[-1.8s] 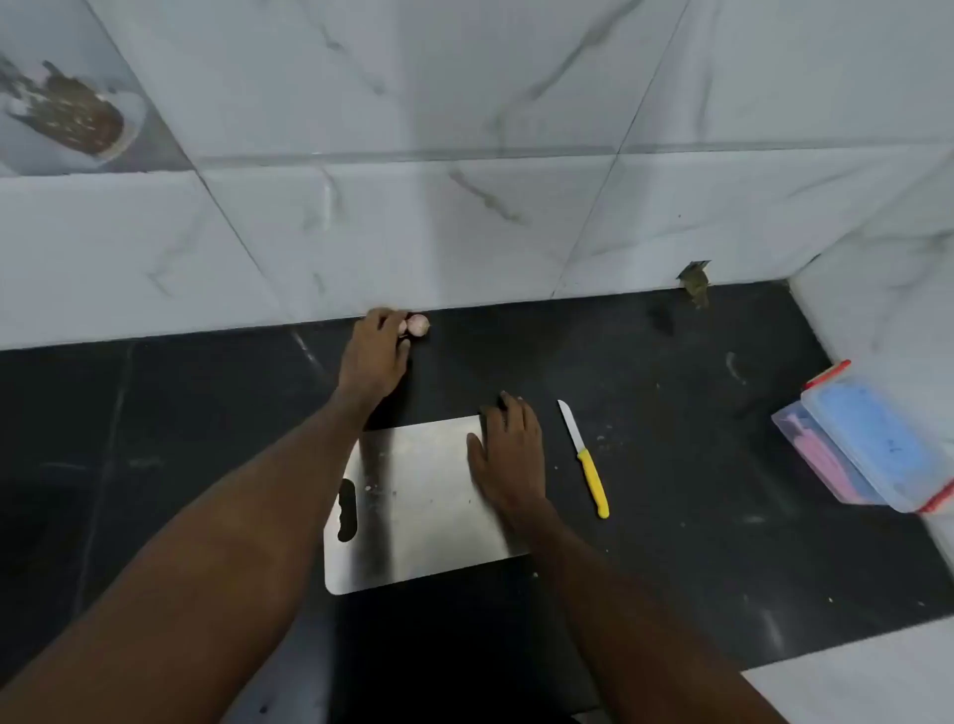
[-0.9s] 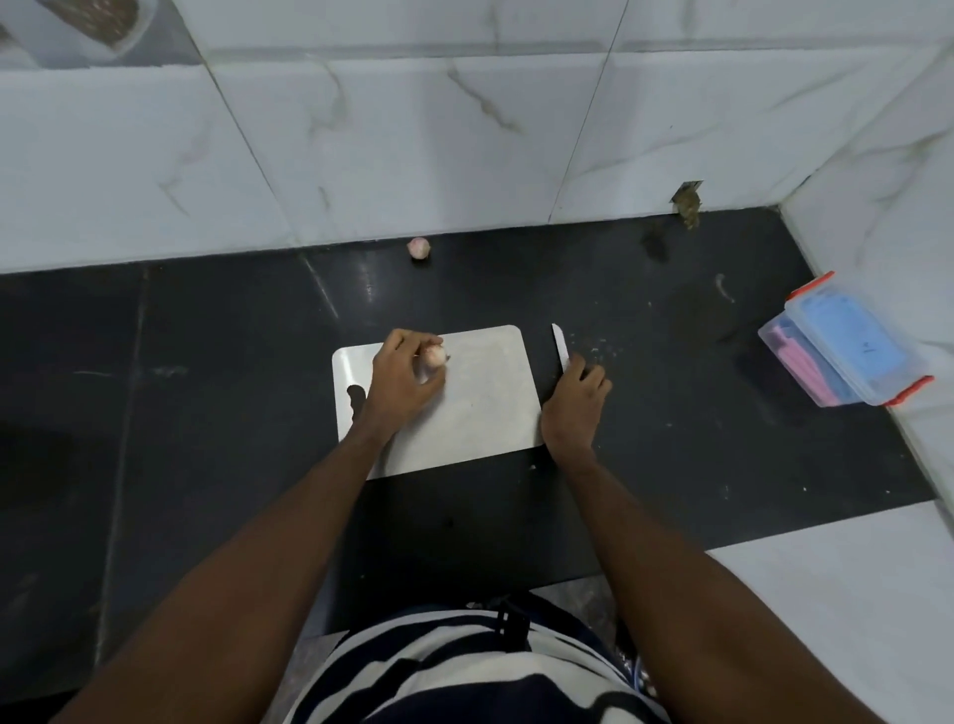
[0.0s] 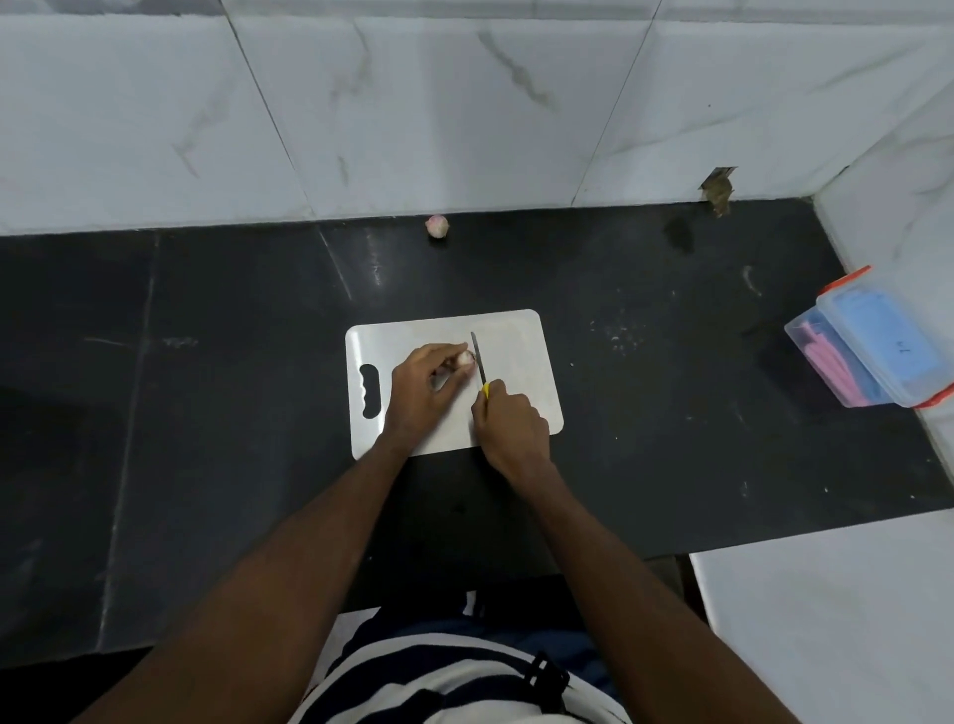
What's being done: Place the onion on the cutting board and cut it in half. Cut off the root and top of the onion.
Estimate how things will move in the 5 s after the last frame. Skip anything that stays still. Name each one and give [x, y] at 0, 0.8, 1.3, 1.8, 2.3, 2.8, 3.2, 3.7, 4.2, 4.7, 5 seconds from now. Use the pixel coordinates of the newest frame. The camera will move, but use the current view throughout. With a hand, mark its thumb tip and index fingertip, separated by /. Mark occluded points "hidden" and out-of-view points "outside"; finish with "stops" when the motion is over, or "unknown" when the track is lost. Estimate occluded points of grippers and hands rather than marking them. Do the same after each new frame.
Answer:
small red onion: [465, 360] [463, 356] [463, 356] [460, 359] [449, 362] [459, 356] [452, 359] [455, 356] [453, 354] stops
yellow-handled knife: [484, 385] [480, 380] [473, 360] [476, 394] [481, 395] [510, 389] [472, 378] [471, 378] [469, 392] [513, 393] [523, 398]
pale onion end slice: hidden hidden hidden [479, 355] [479, 355] [509, 354] [519, 352] stops
brownish onion end slice: hidden hidden hidden hidden hidden hidden hidden hidden [467, 360] [509, 357] [515, 357]
left hand: [469, 365]/[464, 348] [466, 364]/[462, 346] [464, 363]/[460, 346] [463, 368]/[461, 339] [456, 377]/[445, 355] [465, 359]/[458, 347] [450, 365]/[452, 352] [455, 360]/[453, 346] [452, 357]/[449, 343] stops
right hand: [485, 391]/[498, 402] [483, 390]/[496, 394] [483, 380]/[486, 380] [488, 419]/[490, 418] [492, 419]/[492, 421] [513, 399]/[519, 410] [470, 385]/[485, 396] [472, 386]/[483, 400] [471, 404]/[482, 414] [522, 416]/[524, 418] [523, 400]/[531, 423]

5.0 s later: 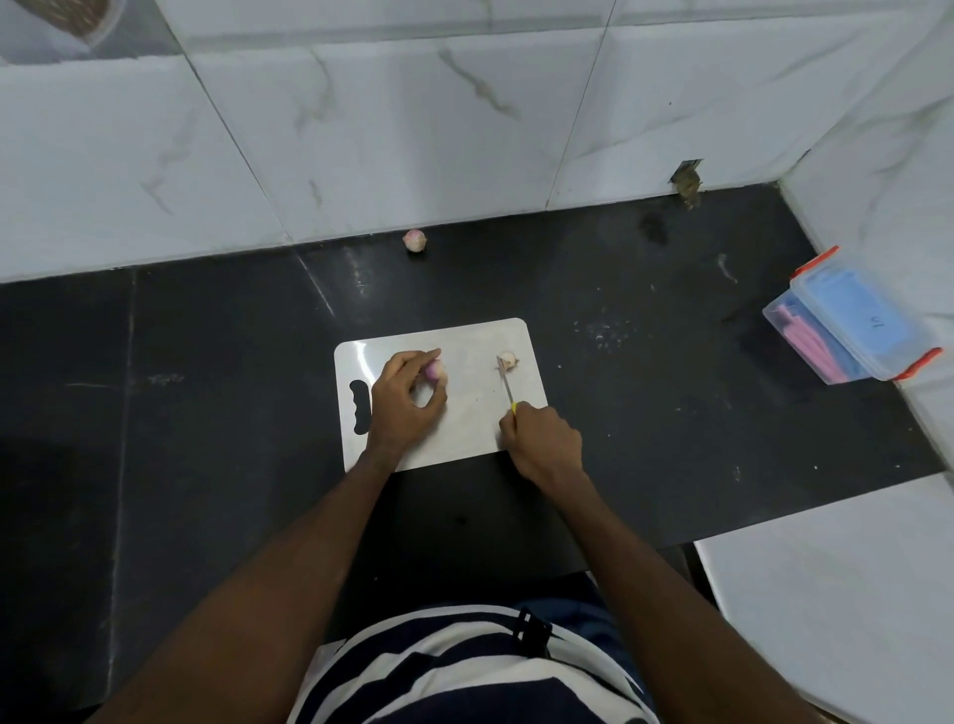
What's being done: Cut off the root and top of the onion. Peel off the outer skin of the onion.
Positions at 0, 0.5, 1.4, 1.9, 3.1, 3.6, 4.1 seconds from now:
small red onion: [434, 372] [437, 372] [413, 369] [410, 368] [409, 369] hidden hidden
small red onion: [414, 240] [414, 240] [414, 240] [414, 240] [421, 239] [455, 334] [457, 368]
yellow-handled knife: [513, 406] [506, 405] [523, 402] [525, 398] [511, 382] [502, 391] [491, 398]
left hand: [439, 376]/[436, 351] [442, 377]/[439, 359] [424, 380]/[418, 356] [431, 375]/[417, 350] [423, 242]/[419, 234] [464, 341]/[454, 323] [456, 374]/[452, 352]
right hand: [514, 407]/[524, 429] [506, 407]/[519, 425] [518, 406]/[528, 357] [520, 409]/[502, 390] [502, 382]/[514, 354] [490, 395]/[499, 417] [488, 398]/[496, 420]

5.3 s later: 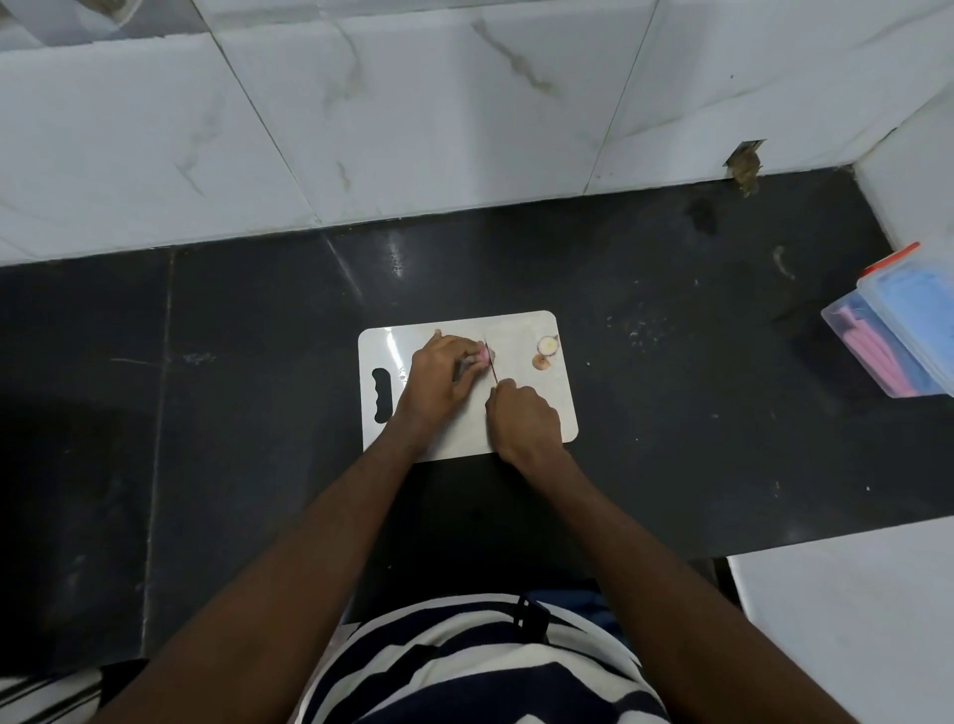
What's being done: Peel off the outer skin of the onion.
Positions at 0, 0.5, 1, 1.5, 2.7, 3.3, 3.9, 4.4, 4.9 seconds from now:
small red onion: [481, 357] [482, 361] [477, 364] [486, 363] [482, 358] [474, 354] [478, 362] [503, 364] [516, 364]
yellow-handled knife: [496, 381] [522, 413] [583, 409] [594, 407] [504, 377] [506, 395] [608, 402] [690, 384] [699, 357]
pale onion end slice: [547, 345] [547, 345] [555, 346] [572, 356] stops
pinkish onion end slice: hidden [493, 363] [546, 349] [553, 344] [575, 332] stops
left hand: [482, 361]/[481, 354] [477, 368]/[477, 347] [475, 370]/[475, 354] [487, 375]/[486, 349] [483, 361]/[481, 350] [475, 361]/[466, 344] [481, 372]/[477, 350] [498, 375]/[491, 347] [510, 370]/[505, 349]
right hand: [503, 397]/[509, 399] [524, 429]/[520, 429] [556, 398]/[558, 411] [560, 395]/[551, 422] [500, 388]/[508, 392] [509, 426]/[510, 420] [561, 385]/[569, 406] [531, 371]/[521, 403] [525, 360]/[525, 383]

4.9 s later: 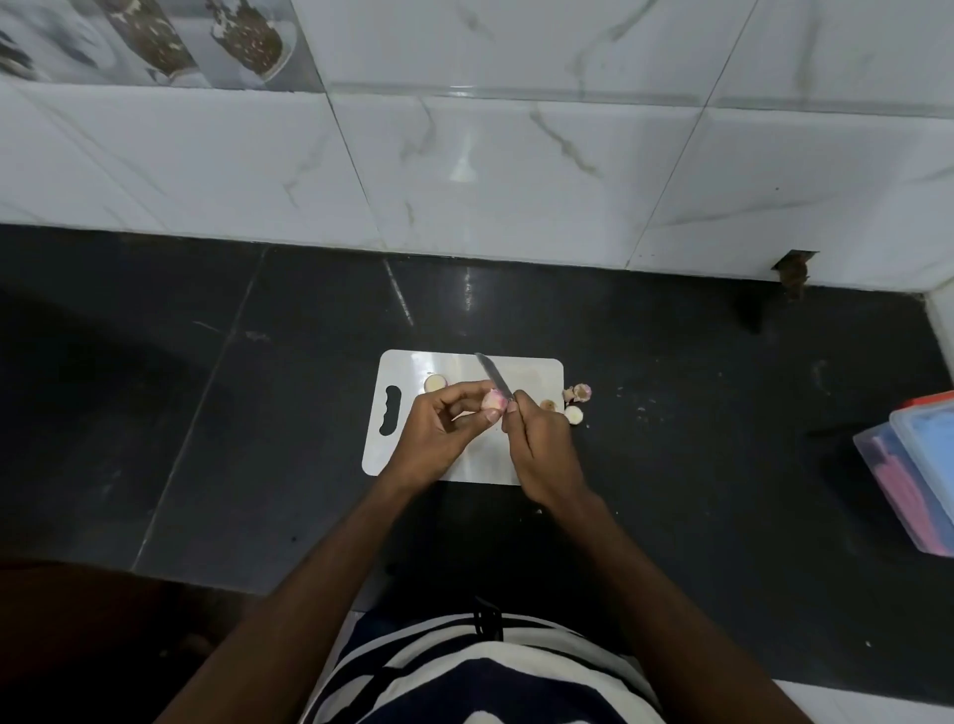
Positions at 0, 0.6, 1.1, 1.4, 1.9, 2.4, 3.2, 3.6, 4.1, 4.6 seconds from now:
small red onion: [495, 402] [467, 406] [466, 420] [475, 420] [489, 430] [493, 432] [495, 429] [497, 430] [501, 425] [505, 417]
yellow-handled knife: [508, 396] [523, 386] [497, 408] [527, 449] stops
left hand: [495, 407]/[496, 388] [469, 409]/[465, 388] [451, 416]/[465, 405] [461, 416]/[470, 411] [494, 443]/[484, 420] [495, 446]/[488, 421] [494, 442]/[489, 420] [493, 437]/[488, 422] [493, 424]/[484, 423] [489, 404]/[495, 400]
right hand: [513, 402]/[509, 424] [529, 394]/[517, 405] [502, 413]/[507, 400] [482, 422]/[480, 413] [489, 435]/[486, 416] [494, 434]/[491, 417] [496, 430]/[491, 414] [498, 430]/[493, 415] [504, 424]/[494, 411] [509, 410]/[500, 402]

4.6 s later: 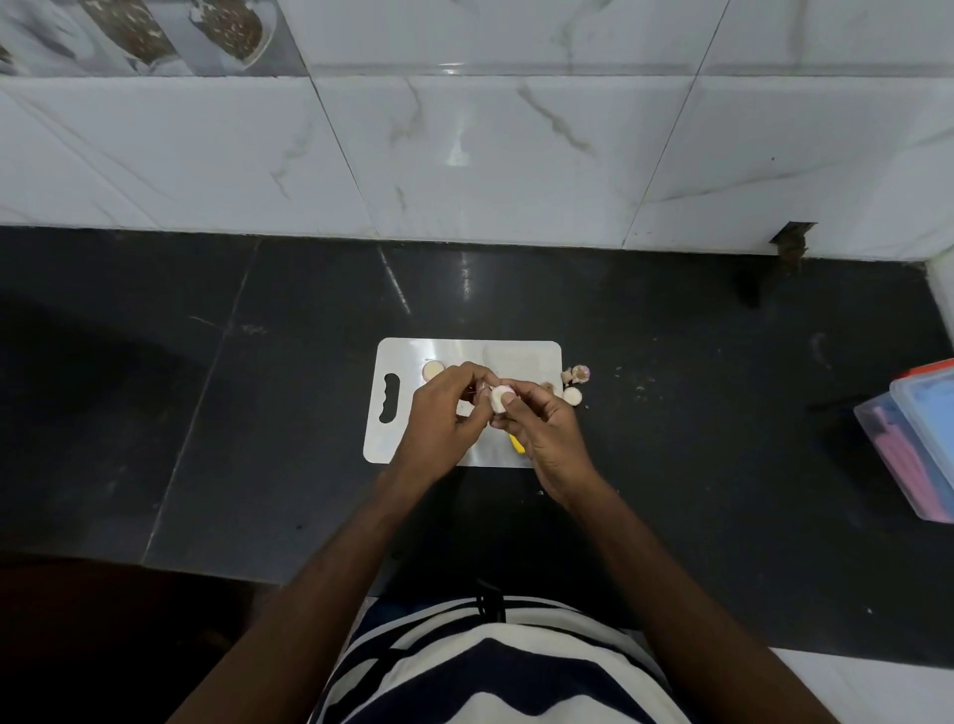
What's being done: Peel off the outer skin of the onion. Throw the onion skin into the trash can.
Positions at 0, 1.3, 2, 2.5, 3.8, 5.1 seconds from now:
small red onion: [432, 369] [432, 369] [432, 369] [432, 369] [432, 369] [445, 384]
small red onion: [502, 399] [513, 376] [474, 388] stops
pinkish onion end slice: [580, 373] [580, 373] [580, 373] [599, 363] hidden hidden
pink onion skin: hidden [508, 454] [490, 452] [557, 391] [603, 372] [608, 378]
left hand: [486, 387]/[492, 383] [508, 458]/[509, 439] [492, 461]/[491, 442] [561, 389]/[556, 381] [415, 367]/[418, 360] [454, 396]/[447, 370]
right hand: [506, 392]/[497, 385] [522, 373]/[511, 363] [473, 393]/[484, 365] [600, 393]/[598, 387] [597, 371]/[613, 380] [507, 410]/[517, 395]

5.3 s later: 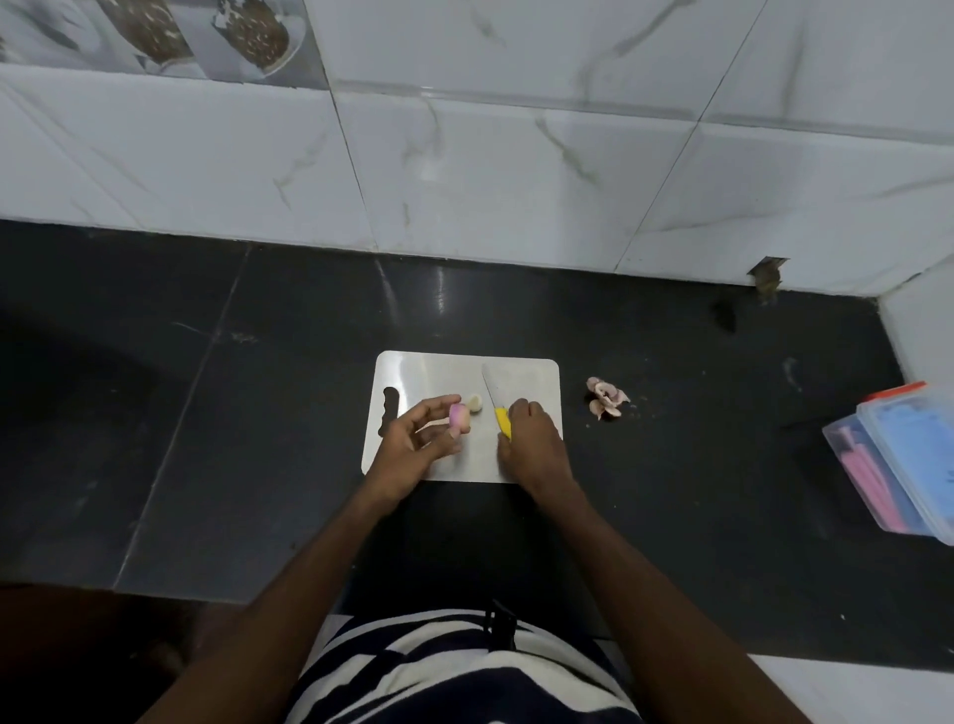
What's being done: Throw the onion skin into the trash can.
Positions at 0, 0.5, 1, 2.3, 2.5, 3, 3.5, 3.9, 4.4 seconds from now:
small red onion: [459, 418] [453, 408] [440, 399] [431, 401] [439, 400] [450, 412] stops
yellow-handled knife: [501, 413] [301, 404] [264, 401] [477, 432] [430, 478] stops
left hand: [459, 430]/[458, 401] [450, 423]/[450, 389] [444, 410]/[443, 378] [420, 406]/[427, 382] [425, 405]/[435, 384] [443, 415]/[440, 400] [441, 413]/[435, 398] [435, 412]/[429, 403] [432, 408]/[425, 397]
right hand: [501, 436]/[512, 417] [485, 413]/[473, 419] [472, 414]/[465, 421] [524, 441]/[528, 439] [492, 401]/[498, 386] [457, 402]/[446, 392] [462, 399]/[444, 391] stops

